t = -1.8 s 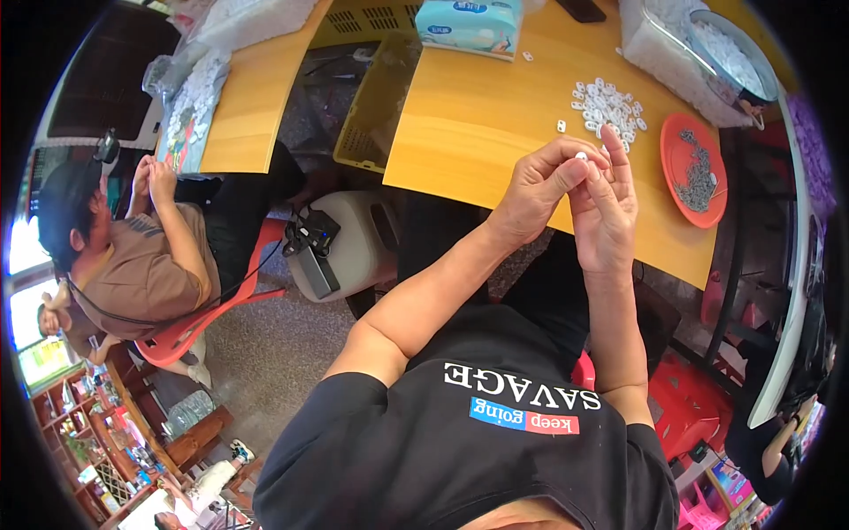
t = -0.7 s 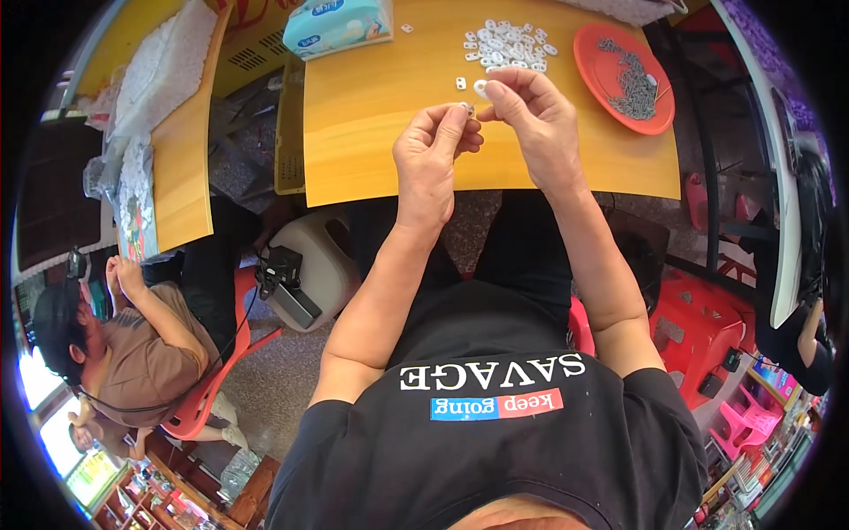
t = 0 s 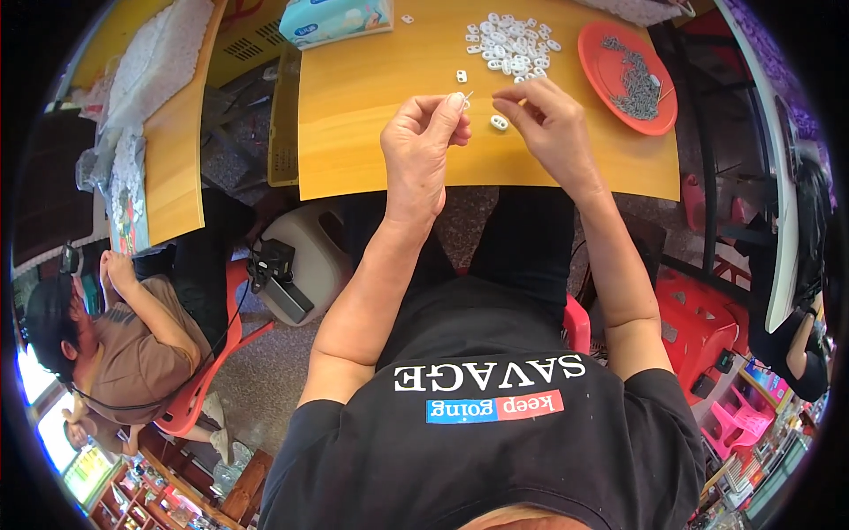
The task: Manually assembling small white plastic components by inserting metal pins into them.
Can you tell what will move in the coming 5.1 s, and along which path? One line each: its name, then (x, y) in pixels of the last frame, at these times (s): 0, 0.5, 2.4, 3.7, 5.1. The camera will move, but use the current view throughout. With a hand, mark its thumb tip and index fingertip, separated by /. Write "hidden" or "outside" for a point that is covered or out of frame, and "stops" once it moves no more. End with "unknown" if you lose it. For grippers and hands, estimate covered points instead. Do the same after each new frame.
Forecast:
white oval two-hole plastic shell: (499, 122) (499, 122) (475, 89) (461, 106) hidden
left hand: (457, 97)/(458, 103) (468, 101)/(470, 107) (462, 97)/(466, 101) (450, 116)/(488, 93) (380, 78)/(386, 60)
right hand: (501, 107)/(503, 97) (486, 99)/(487, 97) (484, 96)/(477, 82) (481, 112)/(487, 55) (563, 101)/(564, 96)

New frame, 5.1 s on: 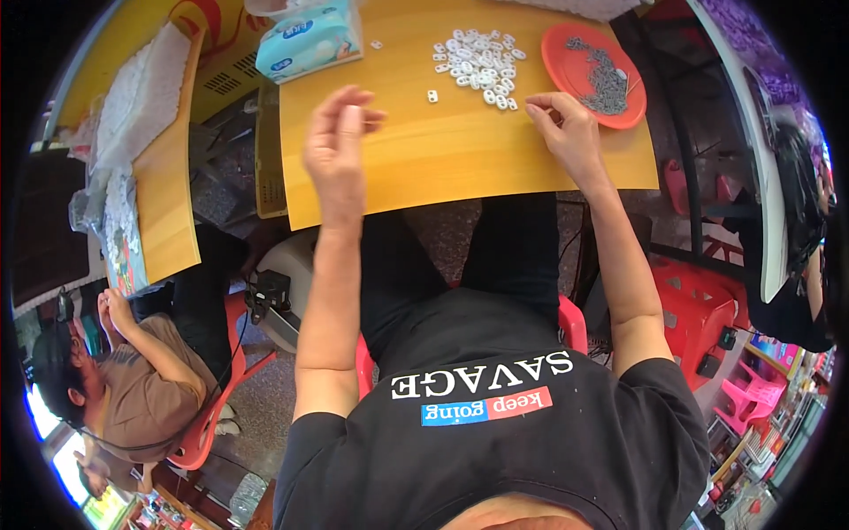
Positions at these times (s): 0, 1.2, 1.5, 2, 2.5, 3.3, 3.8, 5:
small white plastic insert: hidden (479, 128) (489, 130) (479, 125) (467, 128) (470, 132) (461, 120) (470, 116)
left hand: (354, 108)/(358, 89) (471, 130)/(474, 123) (483, 136)/(485, 125) (470, 130)/(473, 123) (460, 133)/(463, 126) (463, 136)/(464, 129) (454, 123)/(455, 119) (466, 119)/(465, 119)
right hand: (532, 108)/(533, 102) (494, 124)/(483, 130) (499, 134)/(488, 124) (498, 129)/(491, 120) (613, 89)/(614, 85) (561, 63)/(564, 59) (568, 56)/(560, 47) (489, 108)/(477, 107)

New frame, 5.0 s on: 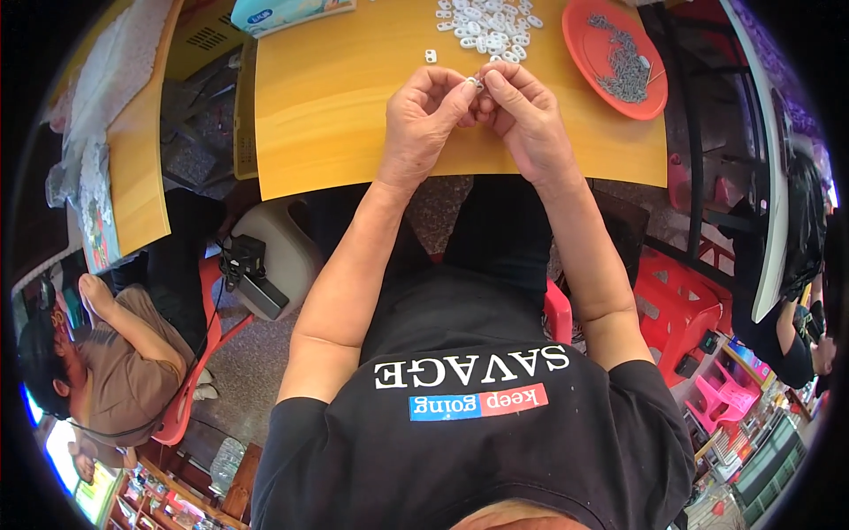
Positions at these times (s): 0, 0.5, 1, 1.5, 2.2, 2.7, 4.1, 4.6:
small white plastic insert: (474, 82) (473, 84) (475, 80) (474, 80) (470, 78) (475, 85) (448, 72) (451, 74)
small metal pin: (480, 85) (478, 86) (479, 82) (481, 80) (477, 78) (480, 85) (459, 68) (461, 70)
left hand: (468, 84)/(467, 85) (471, 87)/(470, 89) (472, 82)/(470, 83) (469, 84)/(471, 83) (467, 82)/(468, 81) (472, 88)/(471, 87) (441, 74)/(442, 75) (443, 75)/(443, 76)
right hand: (497, 75)/(483, 72) (491, 79)/(481, 79) (494, 75)/(483, 75) (493, 80)/(493, 75) (490, 78)/(486, 75) (487, 87)/(495, 88) (449, 40)/(439, 33) (444, 32)/(441, 23)

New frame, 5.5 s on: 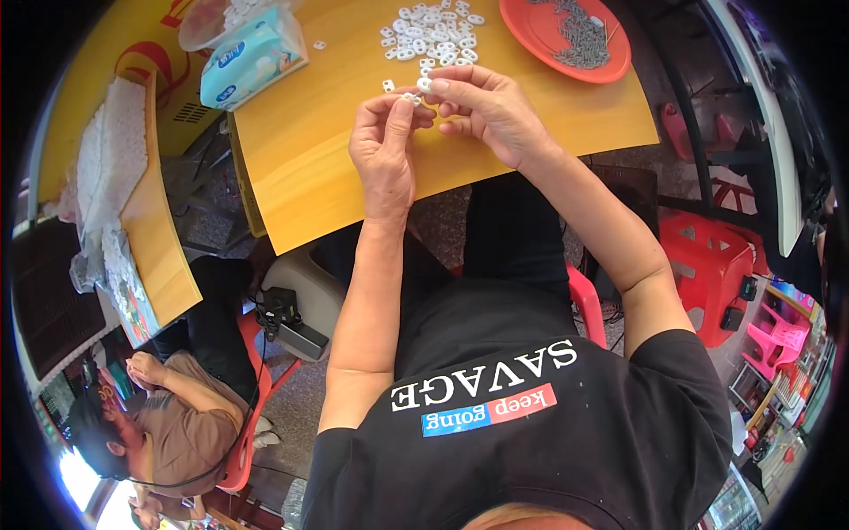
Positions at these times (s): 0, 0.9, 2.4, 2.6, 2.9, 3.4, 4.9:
small white plastic insert: (413, 98) (406, 95) (412, 92) (421, 96) (419, 121) (404, 142) hidden
white oval two-hole plastic shell: (424, 83) (419, 76) (417, 84) (424, 85) (417, 109) (404, 142) hidden
left hand: (404, 103)/(406, 97) (404, 101)/(403, 100) (412, 99)/(416, 102) (413, 105)/(421, 98) (404, 127)/(418, 99) (404, 151)/(426, 139) (413, 140)/(414, 119)
right hand: (444, 82)/(436, 82) (433, 80)/(429, 74) (428, 88)/(421, 78) (441, 84)/(427, 76) (440, 103)/(423, 77) (423, 148)/(415, 90) (437, 61)/(433, 54)

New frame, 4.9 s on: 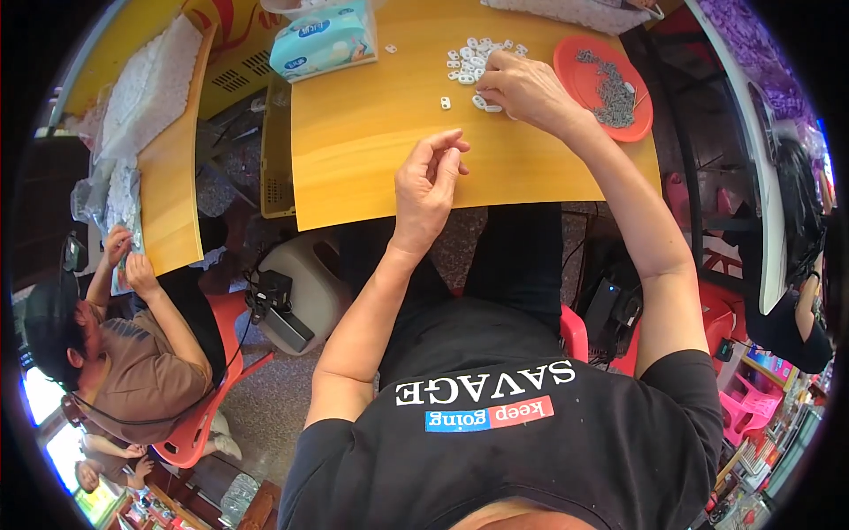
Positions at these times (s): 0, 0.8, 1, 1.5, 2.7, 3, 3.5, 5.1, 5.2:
left hand: (458, 154)/(462, 136) (476, 137)/(474, 132) (489, 149)/(487, 143) (457, 135)/(458, 130) (460, 139)/(463, 133) (461, 129)/(460, 123) (468, 129)/(467, 124) stops
right hand: (489, 92)/(486, 85) (491, 132)/(483, 127) (501, 143)/(495, 139) (540, 124)/(541, 119) (591, 82)/(593, 80) (590, 65)/(584, 55) (492, 118)/(481, 115) (483, 115)/(477, 118) (484, 115)/(477, 117)

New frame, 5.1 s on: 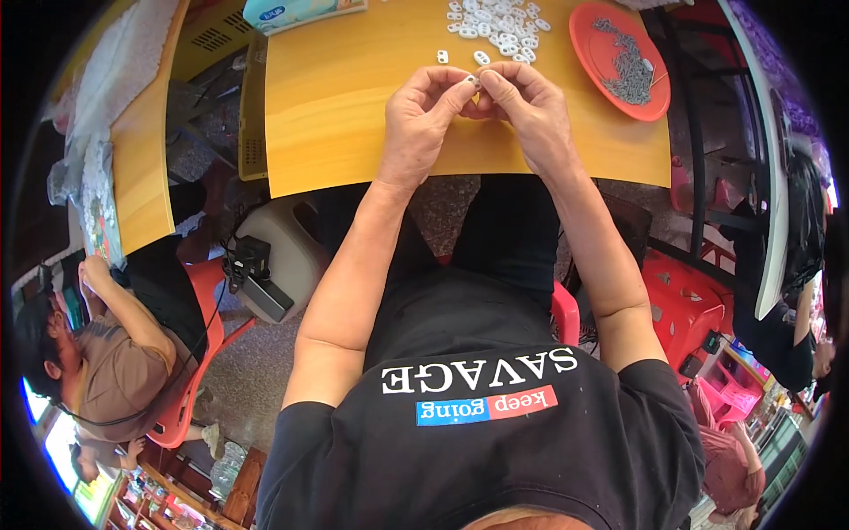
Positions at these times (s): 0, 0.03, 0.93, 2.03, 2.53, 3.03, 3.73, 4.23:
right hand: (489, 73)/(480, 76) (489, 73)/(481, 75) (493, 89)/(494, 82) (486, 88)/(482, 88) (479, 56)/(488, 50) (492, 69)/(482, 66) (487, 74)/(482, 67) (488, 78)/(485, 69)

